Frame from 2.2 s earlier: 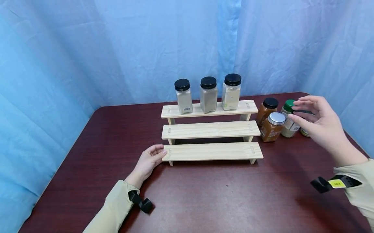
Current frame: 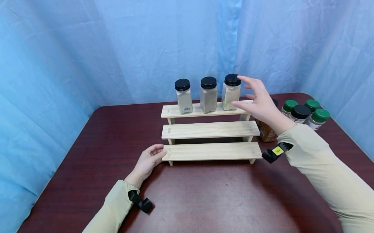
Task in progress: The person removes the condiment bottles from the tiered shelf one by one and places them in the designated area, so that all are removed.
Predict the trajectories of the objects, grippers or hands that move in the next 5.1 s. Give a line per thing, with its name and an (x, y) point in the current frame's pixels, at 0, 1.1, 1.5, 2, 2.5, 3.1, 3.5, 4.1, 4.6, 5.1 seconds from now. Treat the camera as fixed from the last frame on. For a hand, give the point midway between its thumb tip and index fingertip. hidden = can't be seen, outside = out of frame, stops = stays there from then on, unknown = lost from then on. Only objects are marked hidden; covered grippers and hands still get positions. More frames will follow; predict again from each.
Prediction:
black-lidded jar of cream powder: (231, 93) (231, 93) (231, 93) (231, 93) (232, 93) (238, 96) (245, 103) (248, 118) (253, 127) (265, 136)
right hand: (237, 90) (235, 91) (234, 91) (233, 91) (233, 91) (240, 95) (247, 102) (252, 119) (256, 128) (268, 134)

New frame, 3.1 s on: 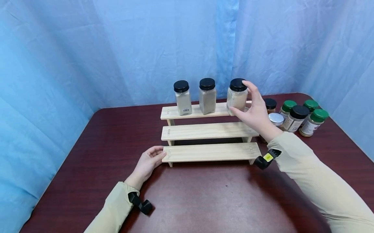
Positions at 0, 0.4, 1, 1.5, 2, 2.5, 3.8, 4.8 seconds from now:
black-lidded jar of cream powder: (237, 97) (243, 103) (248, 118) (252, 127) (265, 136) (278, 138) (280, 143) (281, 145)
right hand: (239, 96) (246, 102) (251, 119) (255, 128) (266, 134) (283, 137) (284, 140) (286, 140)

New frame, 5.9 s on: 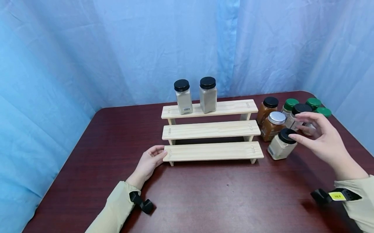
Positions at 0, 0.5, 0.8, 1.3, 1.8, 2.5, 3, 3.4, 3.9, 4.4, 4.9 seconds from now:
right hand: (297, 125) (281, 118) (268, 116) (249, 113) (235, 108) (221, 93) (212, 91) (212, 93) stops

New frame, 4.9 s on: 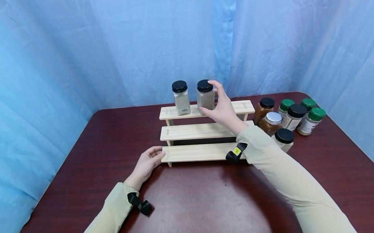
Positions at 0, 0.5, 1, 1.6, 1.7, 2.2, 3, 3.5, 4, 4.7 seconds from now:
black-lidded jar of gray powder: (206, 98) (209, 102) (215, 110) (228, 119) (232, 120) (253, 121) (307, 111) (312, 124) (305, 135) (302, 138)
right hand: (207, 95) (211, 100) (219, 109) (234, 118) (238, 120) (263, 123) (315, 113) (318, 124) (308, 134) (305, 136)

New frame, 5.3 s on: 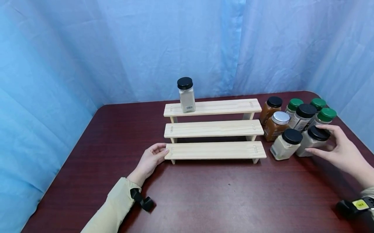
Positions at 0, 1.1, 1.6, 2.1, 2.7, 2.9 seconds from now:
right hand: (314, 137) (311, 116) (281, 105) (242, 96) (205, 91) unknown

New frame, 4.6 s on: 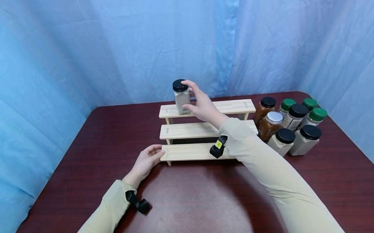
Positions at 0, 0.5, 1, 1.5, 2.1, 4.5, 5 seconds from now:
black-lidded jar of off-white powder: (182, 97) (182, 99) (186, 105) (189, 116) (198, 127) hidden (328, 134)
right hand: (185, 94) (186, 97) (189, 103) (193, 115) (204, 126) unknown

